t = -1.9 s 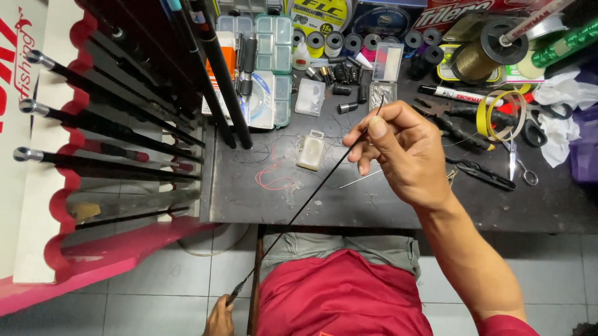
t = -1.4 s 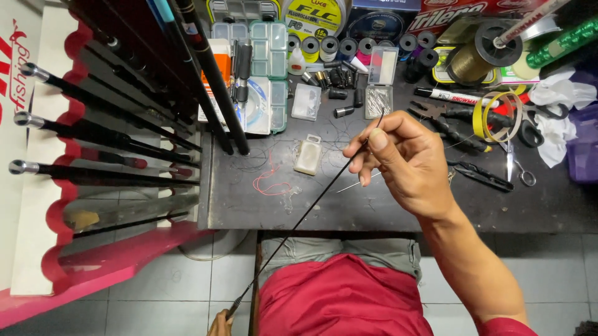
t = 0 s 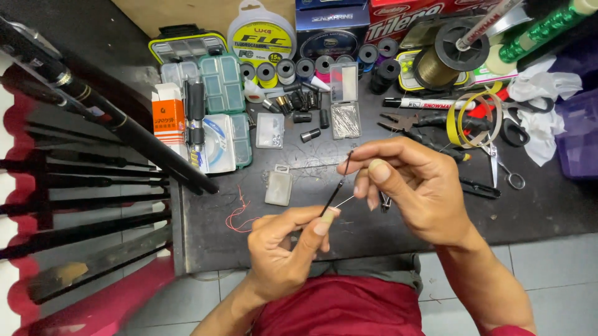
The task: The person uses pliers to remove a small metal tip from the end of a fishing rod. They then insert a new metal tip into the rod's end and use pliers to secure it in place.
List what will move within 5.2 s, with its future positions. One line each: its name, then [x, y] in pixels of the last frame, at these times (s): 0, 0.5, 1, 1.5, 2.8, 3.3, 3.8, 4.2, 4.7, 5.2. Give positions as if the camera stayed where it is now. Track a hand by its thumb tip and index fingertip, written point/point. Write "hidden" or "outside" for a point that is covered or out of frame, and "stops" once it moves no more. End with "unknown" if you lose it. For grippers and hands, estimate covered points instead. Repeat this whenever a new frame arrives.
thin black fishing rod: [329, 203] [291, 177] [281, 176] [278, 195] [233, 212] [235, 208] [280, 202] [320, 211] [309, 200] [318, 203]
fine black thread: [313, 168] [328, 163] [327, 163] [333, 164] hidden hidden hidden hidden [371, 206] hidden
left hand: [324, 221]/[336, 212] [285, 203]/[285, 182] [276, 197]/[279, 179] [301, 198]/[305, 178] [285, 223]/[274, 229] [284, 211]/[277, 220] [326, 214]/[315, 225] [360, 216]/[353, 229] [349, 209]/[341, 220] [357, 209]/[352, 220]
right hand: [373, 165]/[354, 156] [344, 170]/[348, 163] [349, 159]/[352, 161] [381, 175]/[380, 181] unknown

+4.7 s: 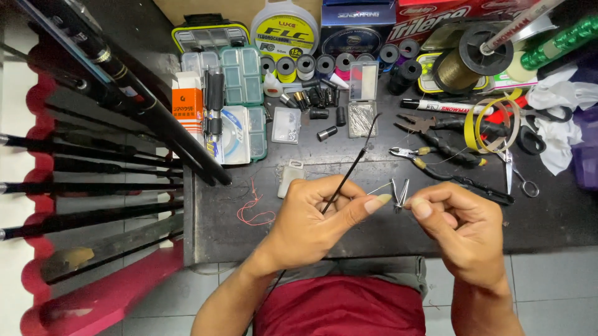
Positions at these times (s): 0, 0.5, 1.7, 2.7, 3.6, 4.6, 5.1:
thin black fishing rod: [336, 193] [346, 197] [384, 110] [396, 77] [373, 96] [386, 87] [395, 90]
fine black thread: [398, 203] hidden [422, 107] [427, 75] hidden hidden hidden
left hand: [378, 203]/[368, 214] [387, 204]/[380, 215] [382, 128]/[383, 102] [392, 96]/[396, 69] [380, 95]/[368, 65] [385, 105]/[386, 77] [379, 107]/[395, 85]
right hand: [417, 204]/[410, 210] [404, 208]/[373, 186] [466, 99]/[469, 98] [464, 83]/[462, 87] [417, 82]/[422, 90] [419, 93]/[424, 27] [417, 103]/[400, 81]

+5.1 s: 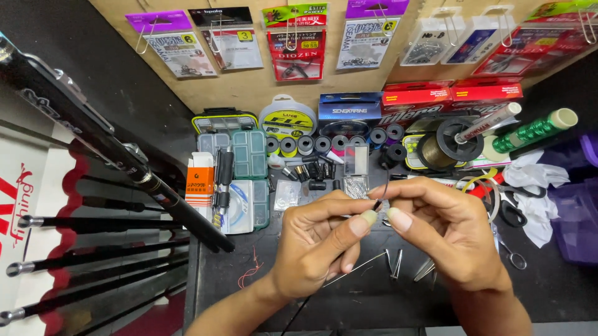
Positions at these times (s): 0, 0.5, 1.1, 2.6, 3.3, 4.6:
thin black fishing rod: [376, 206] [379, 208] [371, 207] [365, 204] stops
left hand: [362, 223]/[374, 207] [367, 224]/[379, 209] [362, 219]/[367, 211] [350, 215]/[352, 204] [349, 211]/[350, 200] [354, 212]/[357, 204]
right hand: [394, 217]/[380, 194] [389, 211]/[389, 198] [383, 210]/[384, 199] [380, 209]/[381, 215] [380, 210]/[381, 216] [386, 217]/[386, 222]

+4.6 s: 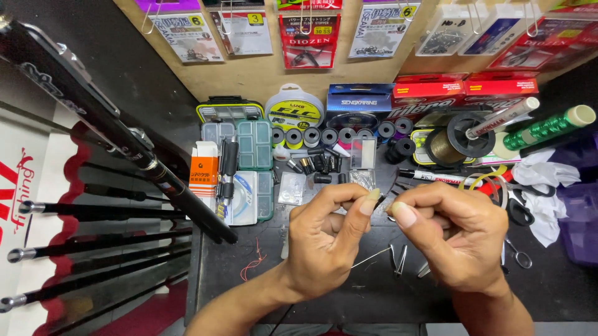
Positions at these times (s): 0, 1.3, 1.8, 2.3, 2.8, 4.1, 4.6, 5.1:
thin black fishing rod: [378, 202] [378, 208] [378, 208] [373, 215] [359, 231] [379, 193] stops
fine black thread: [386, 205] [387, 205] [387, 207] hidden hidden [395, 196] [396, 199] [392, 206]
left hand: [367, 206]/[370, 198] [370, 203]/[373, 203] [370, 204]/[374, 203] [372, 202]/[375, 200] [370, 223]/[356, 194] [371, 212]/[374, 190] stops
right hand: [399, 212]/[398, 218] [396, 212]/[398, 218] [396, 215]/[399, 222] [390, 204]/[398, 210] [385, 197]/[396, 205] [413, 204]/[414, 215] [414, 209]/[416, 218] [409, 218]/[412, 229]

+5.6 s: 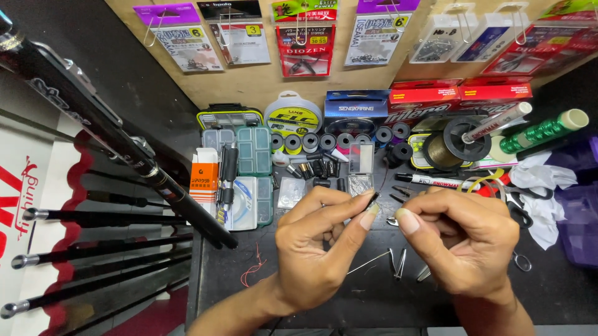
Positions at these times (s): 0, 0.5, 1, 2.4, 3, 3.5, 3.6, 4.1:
right hand: [401, 213]/[403, 224] [410, 209]/[413, 217] [410, 208]/[412, 217] [405, 207]/[398, 189] [388, 218]/[392, 200] [412, 207]/[391, 194] [400, 211]/[387, 193] [391, 208]/[389, 203]

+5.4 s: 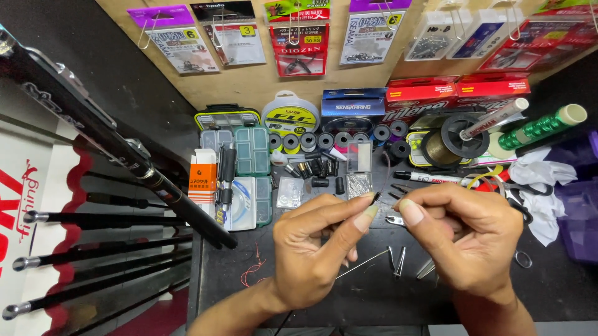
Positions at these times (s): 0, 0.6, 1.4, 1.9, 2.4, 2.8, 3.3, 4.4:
left hand: [366, 219]/[372, 200] [365, 222]/[376, 200] [372, 227]/[372, 212] [362, 218]/[374, 212] stops

